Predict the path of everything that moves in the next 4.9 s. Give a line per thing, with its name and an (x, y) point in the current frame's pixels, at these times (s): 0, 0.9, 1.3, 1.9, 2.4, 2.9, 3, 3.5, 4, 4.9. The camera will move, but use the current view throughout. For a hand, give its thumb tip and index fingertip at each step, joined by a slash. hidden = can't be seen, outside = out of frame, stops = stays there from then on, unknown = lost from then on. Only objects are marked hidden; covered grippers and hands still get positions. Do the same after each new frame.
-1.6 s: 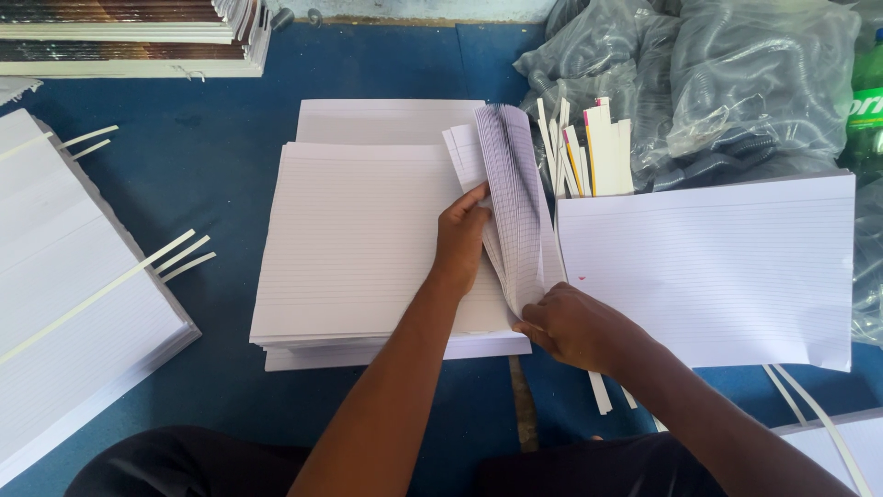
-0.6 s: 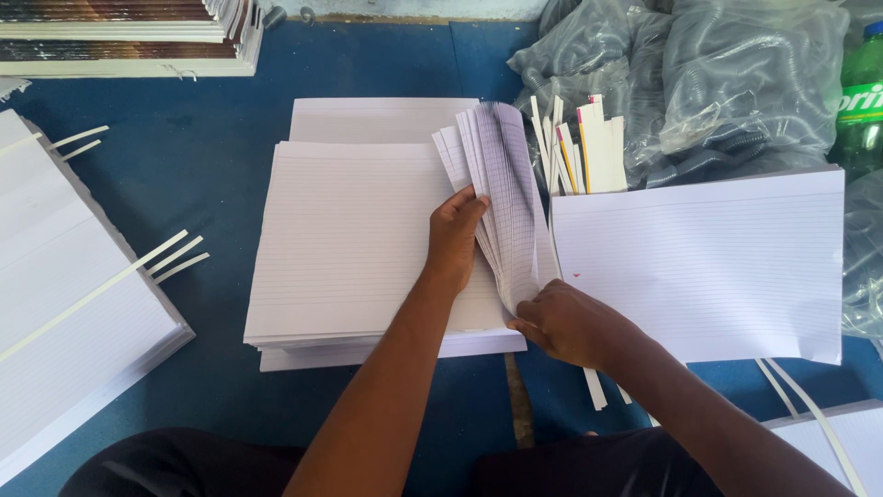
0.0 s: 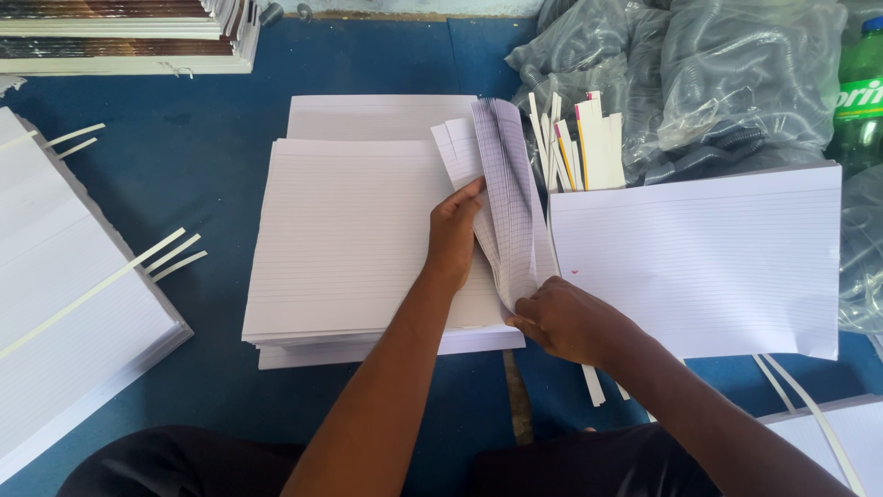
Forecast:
left hand: (479, 197)/(490, 177) (489, 192)/(487, 179) (482, 198)/(492, 177) (495, 192)/(492, 180) (485, 206)/(469, 162) (501, 195)/(497, 182) (499, 196)/(496, 182) (493, 202)/(484, 174) (491, 194)/(496, 181) (490, 201)/(473, 165)

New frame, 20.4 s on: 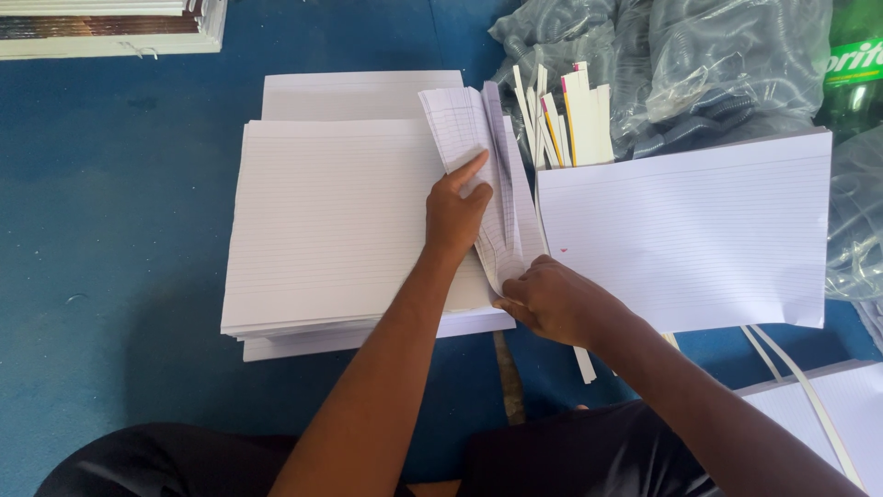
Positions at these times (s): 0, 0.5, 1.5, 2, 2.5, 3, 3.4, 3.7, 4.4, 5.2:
left hand: (488, 185)/(488, 154) (505, 180)/(491, 167) (498, 184)/(490, 169) (489, 183)/(487, 152) (507, 181)/(494, 167) (505, 183)/(494, 168) (499, 187)/(492, 166) (490, 187)/(493, 160) (506, 183)/(494, 168) (502, 184)/(495, 166)

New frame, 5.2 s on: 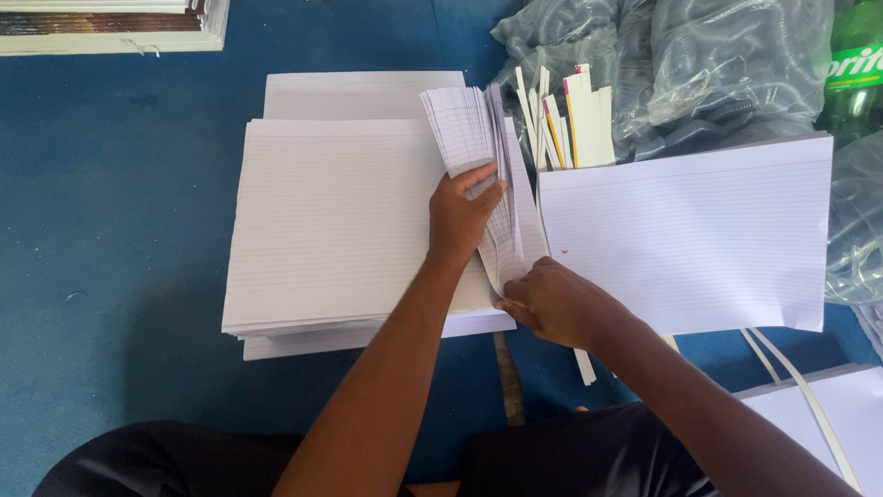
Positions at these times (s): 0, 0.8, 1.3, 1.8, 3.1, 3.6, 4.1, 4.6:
sheaf of ruled paper sheets: (493, 185) (494, 186) (494, 186) (494, 187) (377, 192) (367, 197) (352, 196) (355, 195)
left hand: (503, 185)/(496, 167) (513, 187)/(500, 171) (511, 189)/(499, 170) (500, 189)/(495, 168) (353, 172)/(347, 128) (316, 162)/(301, 129) (477, 181)/(494, 168) (478, 216)/(483, 200)
right hand: (496, 312)/(518, 313) (496, 312)/(518, 313) (496, 312)/(518, 312) (497, 312)/(520, 312) (391, 291)/(414, 236) (344, 307)/(365, 251) (345, 324)/(355, 254) (473, 273)/(472, 261)

